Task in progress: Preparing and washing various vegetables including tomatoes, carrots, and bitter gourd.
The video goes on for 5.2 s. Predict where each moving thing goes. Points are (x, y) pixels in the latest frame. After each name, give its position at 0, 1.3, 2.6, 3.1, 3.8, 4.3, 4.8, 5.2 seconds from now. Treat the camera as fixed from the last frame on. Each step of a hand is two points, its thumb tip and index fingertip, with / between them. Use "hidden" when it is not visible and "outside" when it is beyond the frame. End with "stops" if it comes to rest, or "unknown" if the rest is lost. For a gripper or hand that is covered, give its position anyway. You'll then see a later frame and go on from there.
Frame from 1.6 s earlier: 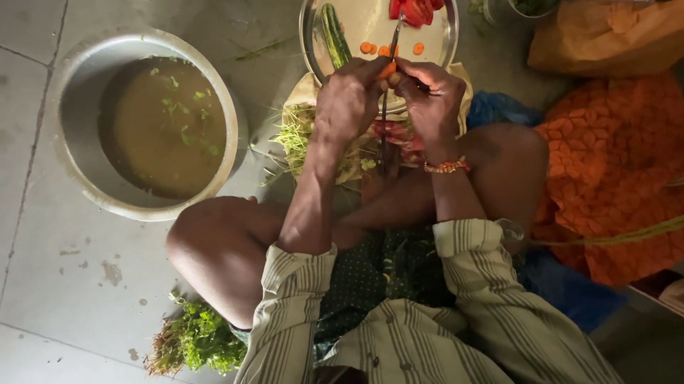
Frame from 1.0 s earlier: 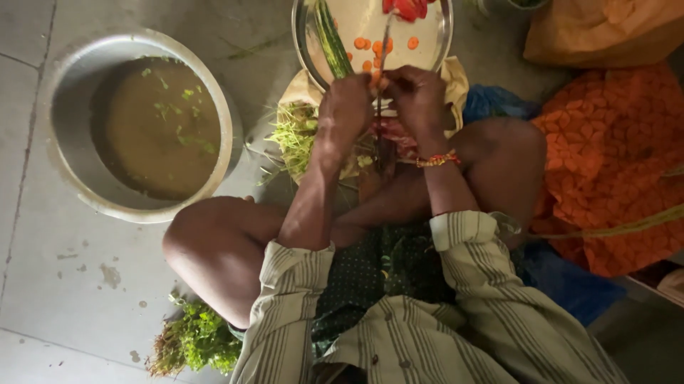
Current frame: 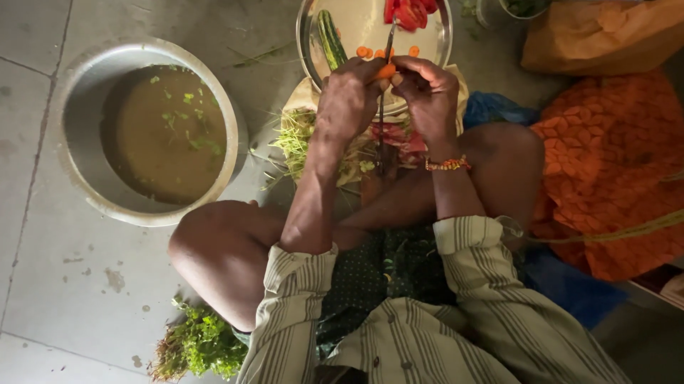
peeled orange carrot: (381, 74) (362, 78) (369, 76) (382, 77) (366, 66) (370, 75) (383, 74) (383, 73)
left hand: (378, 75)/(387, 62) (367, 90)/(361, 67) (367, 77)/(367, 69) (383, 76)/(383, 71) (367, 63)/(364, 56) (377, 82)/(377, 64) (379, 72)/(383, 64) (377, 74)/(379, 68)
right hand: (394, 76)/(396, 58) (408, 73)/(407, 57) (393, 79)/(391, 69) (390, 85)/(390, 68) (392, 79)/(392, 69) (391, 82)/(392, 66) (393, 75)/(392, 68) (395, 75)/(393, 69)

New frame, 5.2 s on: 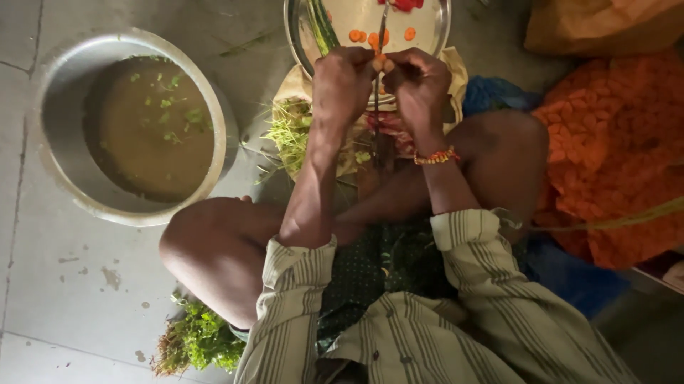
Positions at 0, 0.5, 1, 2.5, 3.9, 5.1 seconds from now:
peeled orange carrot: (376, 62) (370, 66) (373, 60) (357, 76) (344, 77) (359, 75)
left hand: (370, 64)/(373, 57) (378, 69)/(372, 66) (373, 59)/(371, 54) (364, 92)/(364, 58) (356, 75)/(349, 59) (371, 73)/(368, 66)
right hand: (389, 64)/(386, 57) (385, 71)/(383, 67) (385, 63)/(383, 59) (379, 75)/(382, 50) (384, 71)/(386, 62) (384, 68)/(385, 59)

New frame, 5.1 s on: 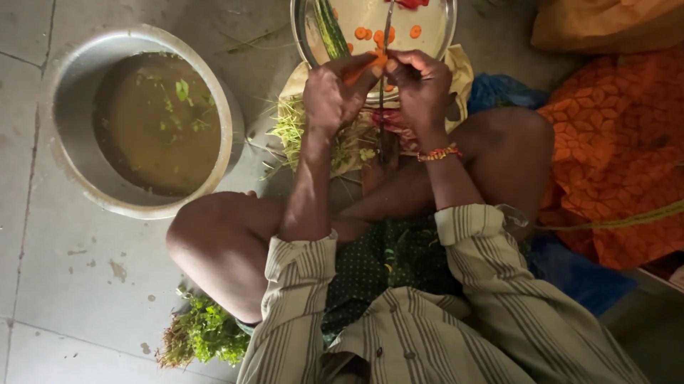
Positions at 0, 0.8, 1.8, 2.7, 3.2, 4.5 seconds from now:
peeled orange carrot: (363, 69) (351, 62) (363, 70) (363, 64) (366, 62) (373, 63)
left hand: (376, 68)/(373, 60) (365, 61)/(355, 45) (376, 68)/(373, 53) (365, 67)/(372, 65) (381, 64)/(377, 45) (379, 73)/(379, 48)

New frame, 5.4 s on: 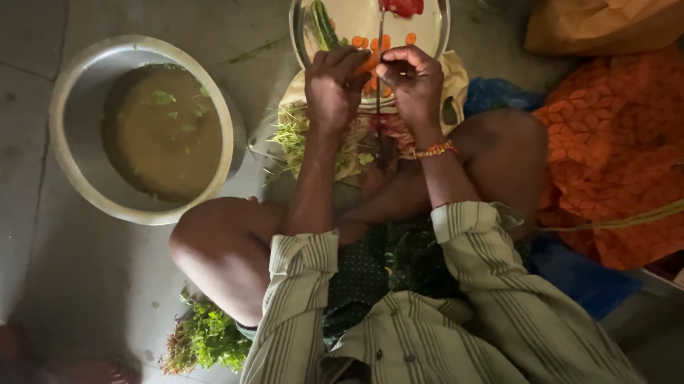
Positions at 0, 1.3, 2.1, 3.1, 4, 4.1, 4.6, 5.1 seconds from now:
peeled orange carrot: (366, 64) (367, 72) (367, 71) (354, 73) (358, 74) (360, 72) (361, 73) (349, 73)
left hand: (368, 73)/(368, 53) (382, 71)/(374, 55) (378, 72)/(375, 57) (365, 74)/(363, 56) (374, 83)/(373, 61) (376, 82)/(376, 58) (377, 73)/(370, 57) (359, 79)/(357, 55)
right hand: (378, 67)/(385, 58) (390, 68)/(390, 55) (382, 69)/(387, 54) (393, 64)/(399, 43) (382, 75)/(389, 54) (382, 74)/(390, 53) (382, 66)/(387, 57) (390, 66)/(393, 51)

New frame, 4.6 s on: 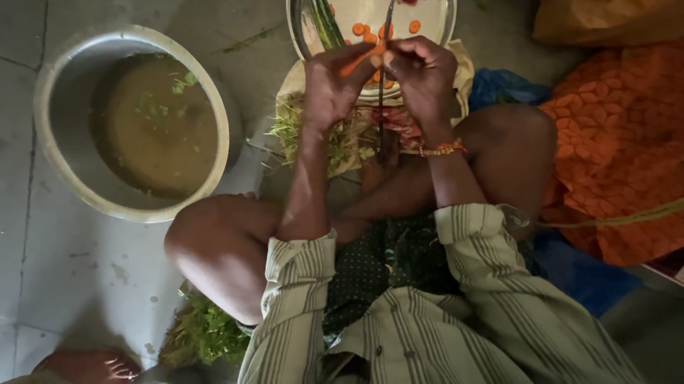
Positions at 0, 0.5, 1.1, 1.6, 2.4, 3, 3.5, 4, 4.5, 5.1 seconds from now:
left hand: (377, 61)/(370, 44) (358, 68)/(356, 42) (370, 60)/(374, 52) (375, 67)/(371, 51) (368, 54)/(362, 44) (362, 66)/(358, 34) (376, 69)/(374, 47) (373, 56)/(376, 47) (374, 58)/(374, 46) (369, 59)/(364, 48)
right hand: (383, 54)/(388, 44) (391, 54)/(394, 37) (382, 65)/(388, 45) (382, 61)/(386, 50) (377, 53)/(385, 44) (410, 44)/(410, 24) (383, 71)/(387, 43) (380, 66)/(388, 45) (380, 61)/(386, 48) (379, 61)/(385, 53)

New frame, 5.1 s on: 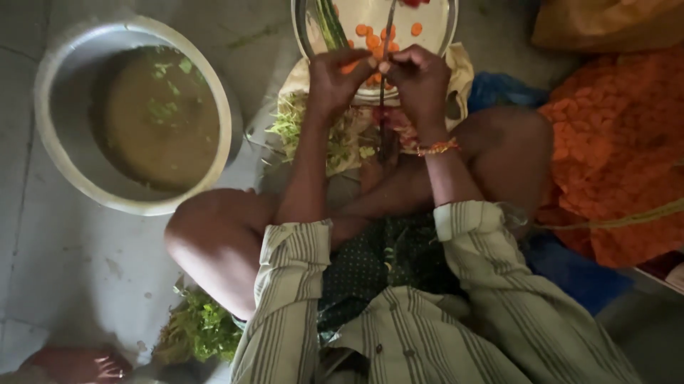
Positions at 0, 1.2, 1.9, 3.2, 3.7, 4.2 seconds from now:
peeled orange carrot: (358, 65) (365, 64) (356, 58) (373, 61) (359, 58) (368, 78)
left hand: (375, 60)/(369, 49) (382, 75)/(378, 52) (368, 61)/(359, 41) (388, 54)/(391, 45) (371, 48)/(371, 46) (377, 72)/(377, 66)
right hand: (384, 62)/(390, 55) (386, 66)/(395, 44) (392, 62)/(396, 55) (399, 62)/(403, 45) (391, 61)/(395, 54) (394, 83)/(394, 62)

